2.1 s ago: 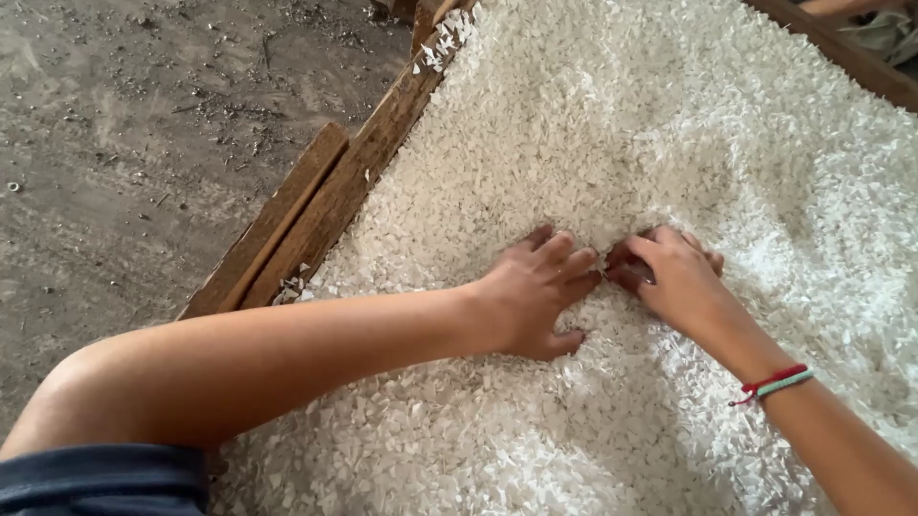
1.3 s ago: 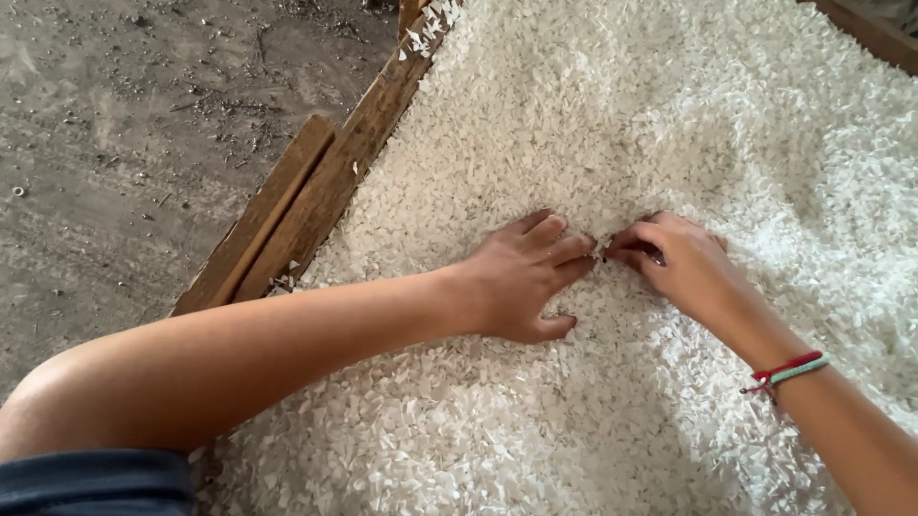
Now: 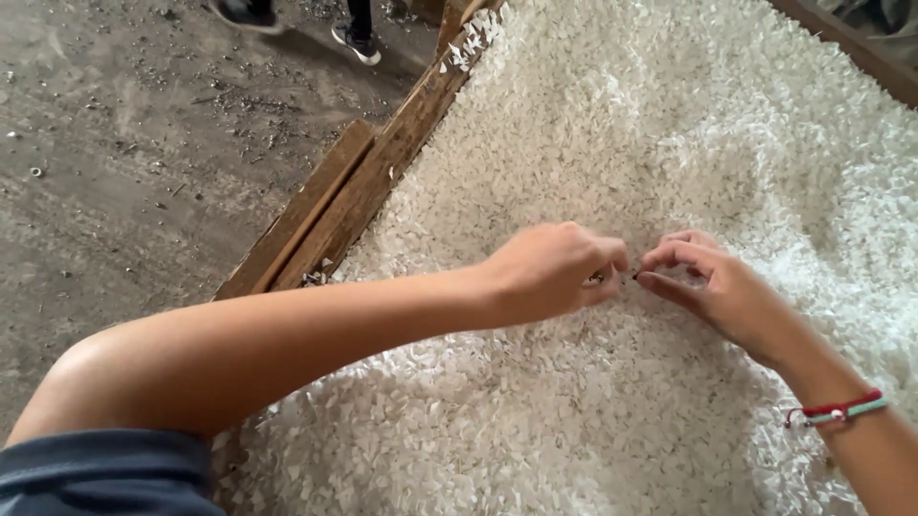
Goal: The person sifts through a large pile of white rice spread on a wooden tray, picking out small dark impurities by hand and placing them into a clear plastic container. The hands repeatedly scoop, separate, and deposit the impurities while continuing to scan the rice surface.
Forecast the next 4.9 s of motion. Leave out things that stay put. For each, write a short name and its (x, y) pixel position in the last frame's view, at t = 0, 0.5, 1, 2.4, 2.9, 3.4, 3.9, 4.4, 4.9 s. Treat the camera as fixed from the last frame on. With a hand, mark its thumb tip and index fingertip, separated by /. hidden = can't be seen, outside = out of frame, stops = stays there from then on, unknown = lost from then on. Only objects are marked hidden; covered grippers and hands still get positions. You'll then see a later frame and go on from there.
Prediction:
handful of white rice: hidden hidden hidden (609, 259) (689, 243) (824, 238) hidden hidden hidden
left hand: (618, 285)/(620, 281) (621, 283)/(613, 286) (589, 305)/(624, 305) (605, 190)/(597, 195) (618, 201)/(606, 212) (641, 196)/(625, 209) outside outside outside
right hand: (642, 285)/(635, 282) (680, 298)/(665, 268) (722, 282)/(675, 250) (618, 288)/(598, 232) (674, 245)/(655, 251) (789, 229)/(759, 206) (868, 416)/(879, 358) outside outside

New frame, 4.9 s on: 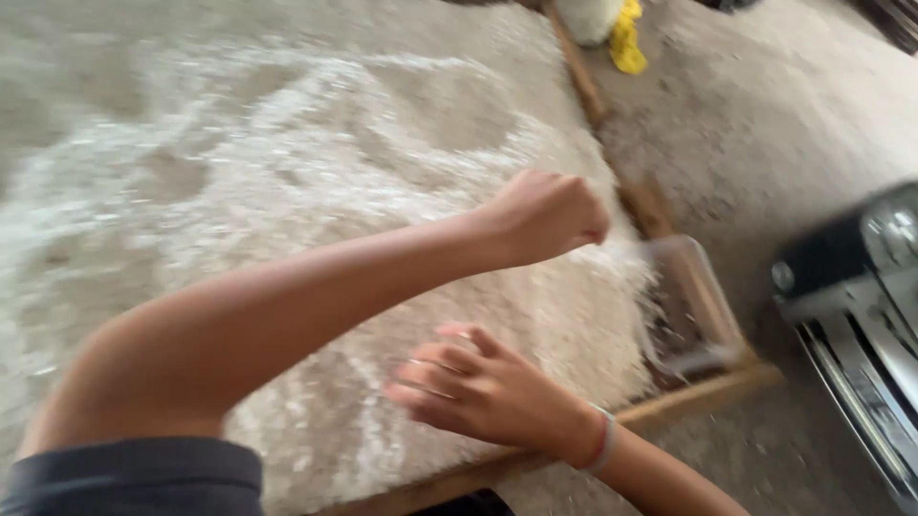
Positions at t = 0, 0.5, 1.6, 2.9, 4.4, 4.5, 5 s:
handful of white rice: hidden hidden hidden (15, 120) outside outside hidden
left hand: (588, 231)/(592, 244) (23, 197)/(30, 187) outside outside outside outside outside
right hand: (407, 406)/(395, 388) (394, 345)/(323, 303) (64, 269)/(63, 229) outside/(37, 112) outside/(53, 217) outside/(77, 188) (65, 194)/(92, 172)

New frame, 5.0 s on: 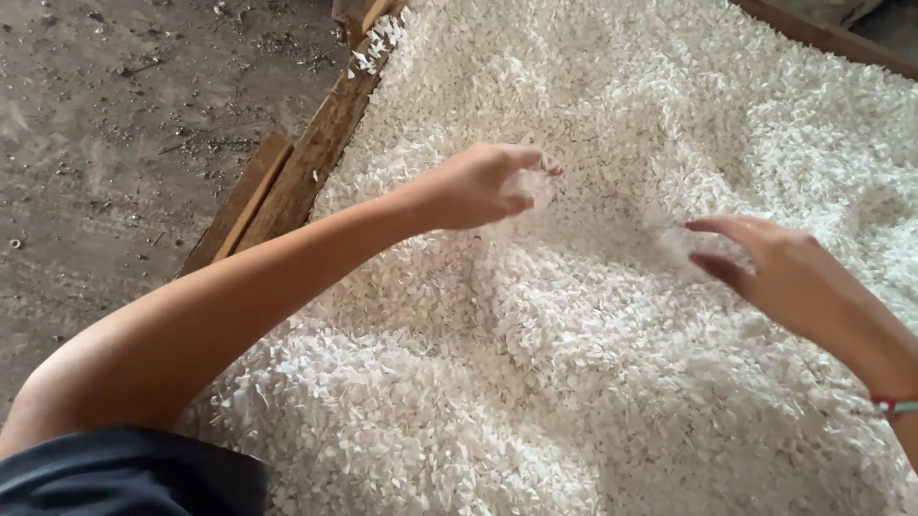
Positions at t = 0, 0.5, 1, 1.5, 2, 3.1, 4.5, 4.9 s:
left hand: (529, 209)/(542, 192) (619, 321)/(671, 298) (569, 204)/(600, 172) (603, 333)/(635, 297) (588, 245)/(635, 229) (629, 278)/(674, 254) (712, 278)/(715, 273) (713, 274)/(709, 266)
right hand: (692, 260)/(686, 228) (722, 294)/(702, 252) (607, 309)/(582, 233) (646, 337)/(642, 261) (701, 286)/(694, 212) (505, 391)/(537, 291) (786, 326)/(784, 297) (782, 327)/(774, 298)

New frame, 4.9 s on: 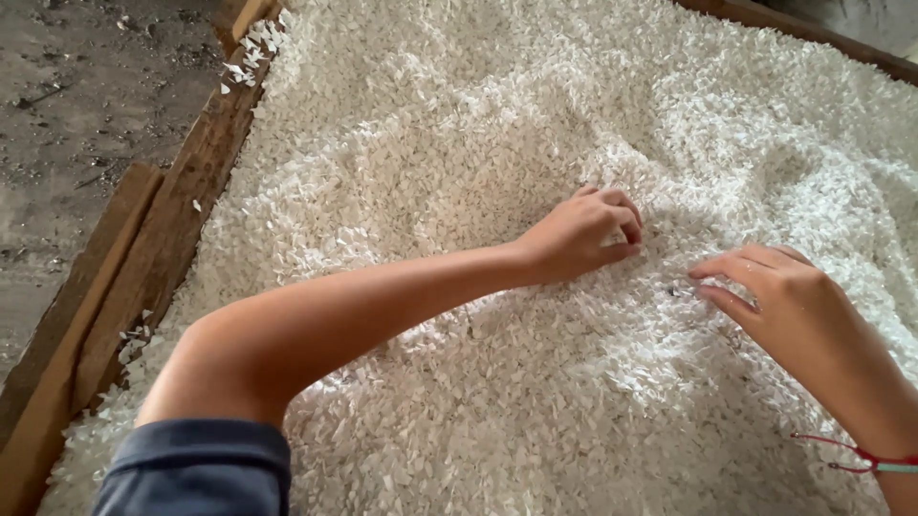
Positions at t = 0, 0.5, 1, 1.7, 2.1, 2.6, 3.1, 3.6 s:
small dark impurity: (670, 291) (663, 291) (663, 284) (663, 273) hidden hidden hidden hidden
left hand: (637, 256)/(633, 248) (625, 250)/(593, 266) (623, 261)/(596, 280) (564, 290)/(533, 302) (723, 440)/(682, 429) outside outside outside
right hand: (704, 301)/(694, 273) (678, 308)/(663, 290) (679, 296)/(680, 286) (671, 280)/(662, 269) (802, 361)/(787, 348) outside outside outside

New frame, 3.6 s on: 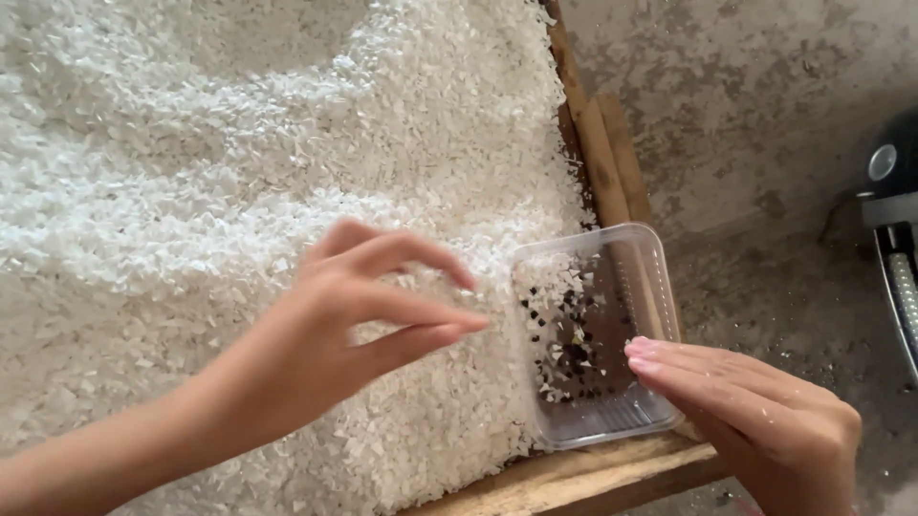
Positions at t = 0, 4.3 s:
left hand: (448, 359)/(475, 336) outside

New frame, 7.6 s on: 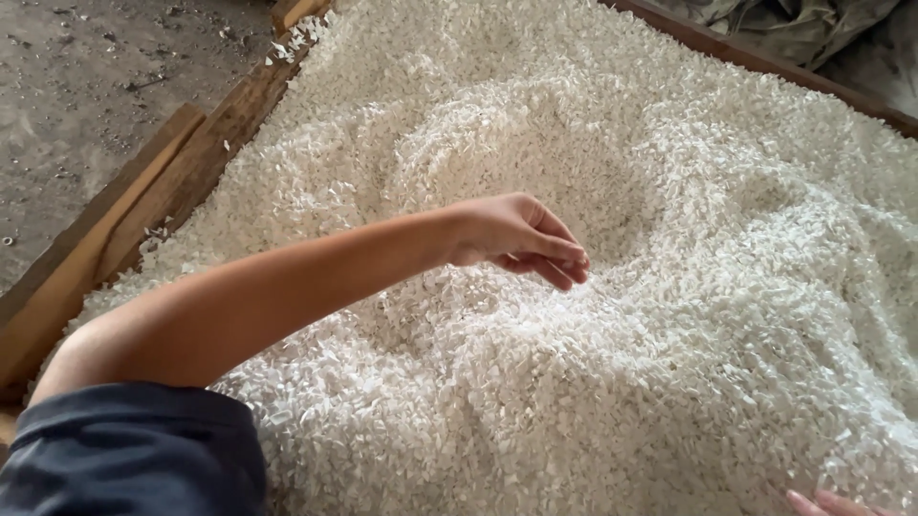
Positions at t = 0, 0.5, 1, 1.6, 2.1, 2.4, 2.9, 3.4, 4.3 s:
handful of white rice: hidden hidden hidden hidden (644, 211) (665, 224) (677, 259) (644, 254) hidden
left hand: (578, 257)/(581, 266) (532, 231)/(548, 237) (517, 246)/(544, 248) (497, 290)/(512, 275) (532, 226)/(535, 223) (592, 272)/(603, 221) (572, 215)/(569, 211) (549, 221)/(552, 226) (574, 278)/(602, 262)

